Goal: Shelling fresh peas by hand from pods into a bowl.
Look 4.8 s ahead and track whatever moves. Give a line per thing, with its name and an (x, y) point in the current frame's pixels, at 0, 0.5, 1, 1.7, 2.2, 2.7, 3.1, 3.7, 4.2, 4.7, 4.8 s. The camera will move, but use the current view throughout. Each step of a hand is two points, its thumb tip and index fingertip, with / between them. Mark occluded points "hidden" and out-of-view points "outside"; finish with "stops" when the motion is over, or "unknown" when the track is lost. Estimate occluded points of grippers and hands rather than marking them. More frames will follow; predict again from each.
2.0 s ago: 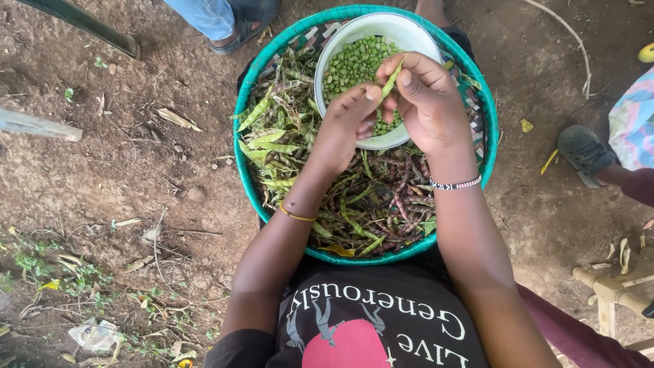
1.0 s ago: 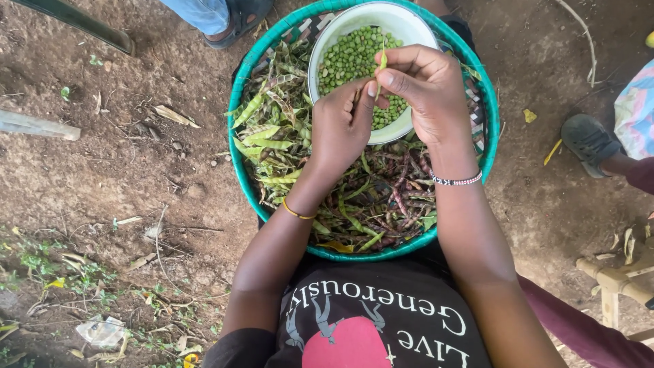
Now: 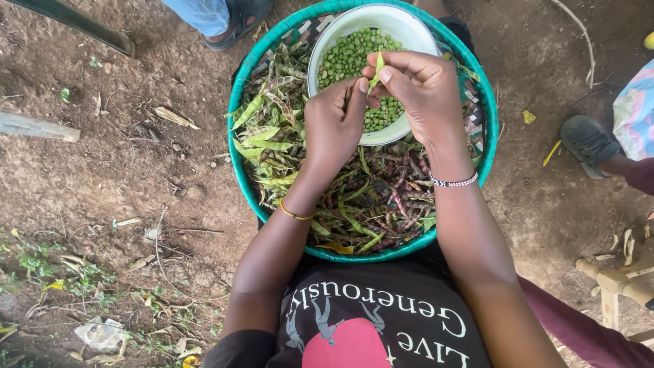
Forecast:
flat light green pea pod: (377, 71) (374, 72) (387, 78) (383, 82) (379, 77) (382, 77) (385, 74) (385, 77) (420, 76) hidden hidden
brownish green pea pod: hidden hidden hidden (352, 93) (351, 92) (349, 92) (356, 89) (356, 89) (355, 89) (359, 78) (363, 79)
left hand: (365, 81)/(376, 100) (359, 78)/(373, 90) (364, 87)/(367, 89) (365, 80)/(366, 90) (362, 78)/(363, 86) (363, 79)/(368, 86) (373, 80)/(379, 70) (384, 89)/(383, 78) (376, 82)/(384, 66) (342, 72)/(375, 45) (354, 78)/(376, 56)
right hand: (378, 71)/(370, 57) (370, 82)/(368, 54) (365, 90)/(376, 63) (399, 59)/(380, 57) (390, 65)/(376, 66) (384, 70)/(384, 65) (390, 63)/(390, 55) (387, 68)/(387, 62) (427, 61)/(439, 59) (363, 88)/(355, 100) (369, 84)/(366, 100)

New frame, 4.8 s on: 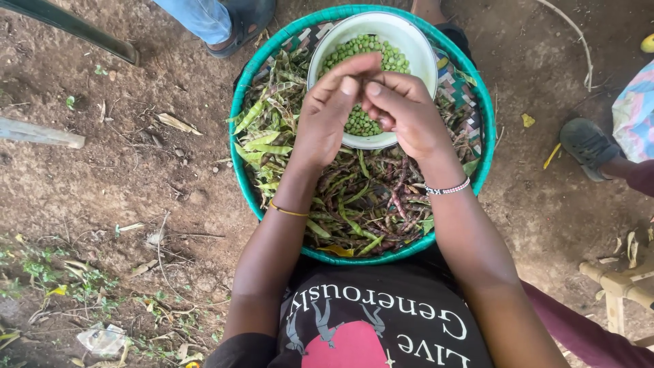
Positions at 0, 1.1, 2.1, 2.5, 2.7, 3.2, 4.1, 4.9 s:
flat light green pea pod: hidden hidden (408, 83) (397, 94) (403, 91) (418, 84) (426, 75) (422, 78)
brownish green pea pod: (361, 84) (371, 87) (373, 86) (361, 97) (360, 97) (372, 96) (384, 82) (379, 88)
left hand: (352, 83)/(373, 62) (366, 87)/(368, 96) (369, 90)/(369, 85) (347, 82)/(351, 81) (340, 78)/(351, 83) (360, 87)/(367, 82) (379, 97)/(378, 90) (373, 91)/(376, 77)
right hand: (366, 89)/(364, 105) (374, 78)/(377, 89) (373, 88)/(376, 91) (369, 101)/(372, 105) (369, 98)/(376, 104) (379, 95)/(392, 87) (392, 69)/(405, 67) (388, 83)/(392, 76)

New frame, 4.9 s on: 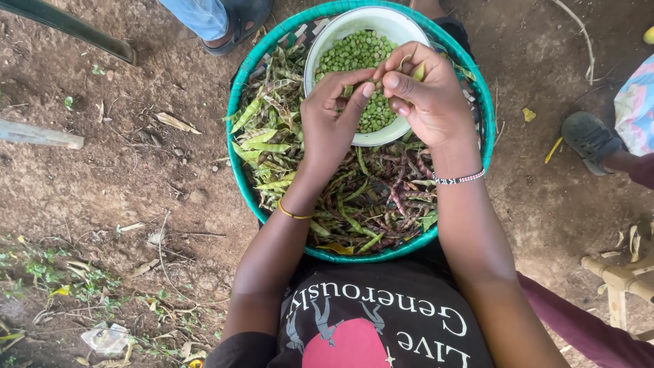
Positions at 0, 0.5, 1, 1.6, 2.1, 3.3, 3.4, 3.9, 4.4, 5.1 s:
flat light green pea pod: (419, 73) (407, 78) (396, 83) (393, 85) (391, 86) (403, 73) (401, 74) hidden hidden (396, 72)
brownish green pea pod: (376, 84) (367, 90) (362, 82) (357, 94) (345, 91) (364, 78) (365, 78) (364, 85) (367, 83) hidden
left hand: (370, 87)/(373, 72) (361, 86)/(365, 90) (350, 82)/(355, 87) (360, 88)/(366, 75) (330, 89)/(338, 86) (358, 84)/(356, 82) (367, 86)/(360, 80) (358, 85)/(358, 89) (364, 87)/(363, 96) (347, 108)/(343, 134)
right hand: (385, 79)/(389, 71) (382, 78)/(387, 74) (361, 89)/(360, 78) (375, 71)/(371, 72) (357, 94)/(360, 80) (375, 70)/(370, 70) (376, 71)/(371, 71) (362, 84)/(362, 83) (372, 63)/(365, 84) (393, 78)/(402, 45)

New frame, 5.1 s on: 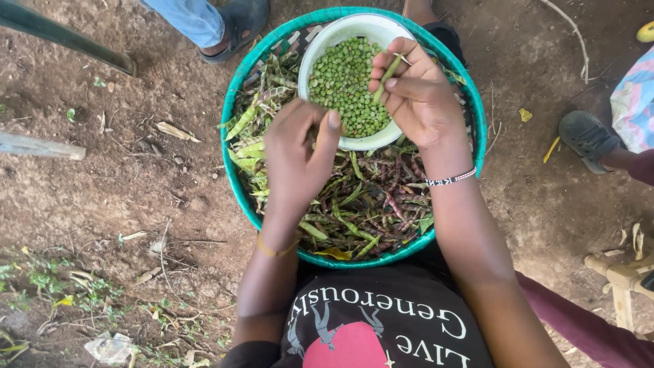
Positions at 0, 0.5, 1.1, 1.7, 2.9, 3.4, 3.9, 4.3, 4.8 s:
flat light green pea pod: (387, 78) (373, 80) (324, 119) (282, 195) stops
left hand: (335, 114)/(334, 140) (323, 193)/(299, 166) (310, 134)/(316, 115) (376, 238)/(372, 210) (378, 229)/(368, 225) (353, 213)/(362, 195) (388, 227)/(381, 219) (375, 224)/(384, 225) (366, 223)/(357, 219)
right hand: (383, 83)/(391, 51) (372, 88)/(374, 60) (368, 91)/(367, 45) (383, 72)/(377, 51) (380, 74)/(372, 59) stops

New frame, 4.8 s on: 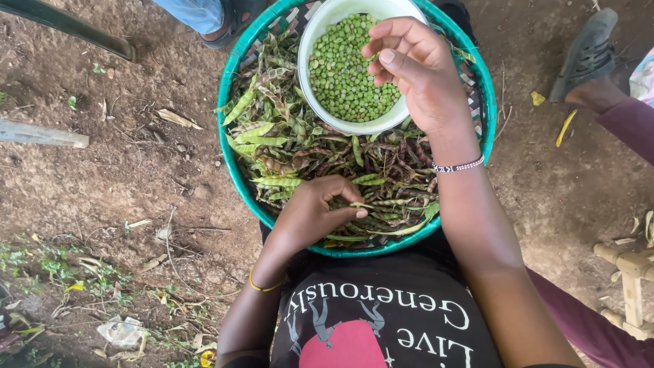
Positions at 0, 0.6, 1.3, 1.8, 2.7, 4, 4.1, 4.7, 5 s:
mottled green pea pod: (359, 205) (338, 195) (380, 208) (364, 40) (375, 55) (366, 55) (368, 53) (381, 51) (373, 59)
plump green pea pod with dark streaks: hidden hidden hidden hidden (345, 69) (329, 50) (330, 49) (321, 49) (321, 53)
dark mottled pea pod: hidden hidden hidden hidden hidden (327, 73) (328, 72) (317, 69) (314, 69)
left hand: (367, 212)/(358, 207) (353, 188)/(340, 184) (389, 211)/(387, 206) (367, 59)/(372, 60) (368, 65)/(376, 85) (344, 50)/(341, 87) (346, 48)/(361, 72) (341, 45)/(353, 43) (338, 45)/(348, 42)
right hand: (380, 56)/(372, 38) (381, 55)/(373, 38) (382, 54)/(374, 37) (378, 56)/(363, 43) (381, 51)/(367, 57) (375, 55)/(363, 49) (378, 47)/(371, 47) (373, 50)/(379, 35) (371, 48)/(366, 33)

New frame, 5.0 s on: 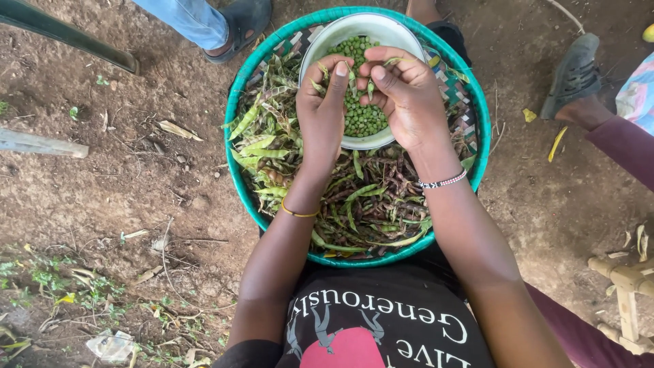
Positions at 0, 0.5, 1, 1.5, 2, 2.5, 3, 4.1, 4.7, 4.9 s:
mottled green pea pod: (374, 80) (372, 69) (384, 70) (376, 74) (375, 79) (386, 72) (427, 41) hidden hidden hidden
plump green pea pod with dark streaks: (325, 74) (323, 70) (332, 76) (326, 72) (325, 72) (316, 75) (390, 73) (378, 70) (370, 79) (371, 66)
dark mottled pea pod: (318, 88) (314, 84) (323, 88) (321, 85) (322, 87) (333, 101) (344, 87) (351, 96) (344, 89) (339, 89)
left hand: (341, 66)/(350, 64) (338, 66)/(347, 64) (351, 71)/(360, 77) (346, 72)/(351, 80) (345, 72)/(352, 80) (324, 73)/(336, 80) (378, 90)/(380, 76) (365, 87)/(368, 83) (374, 85)/(368, 77) (372, 85)/(363, 59)
right hand: (372, 70)/(367, 56) (362, 80)/(361, 62) (358, 77)/(369, 80) (358, 84)/(360, 76) (364, 80)/(360, 80) (374, 75)/(357, 66) (419, 47)/(372, 52) (372, 82)/(365, 61) (384, 71)/(371, 63) (383, 72)/(386, 62)

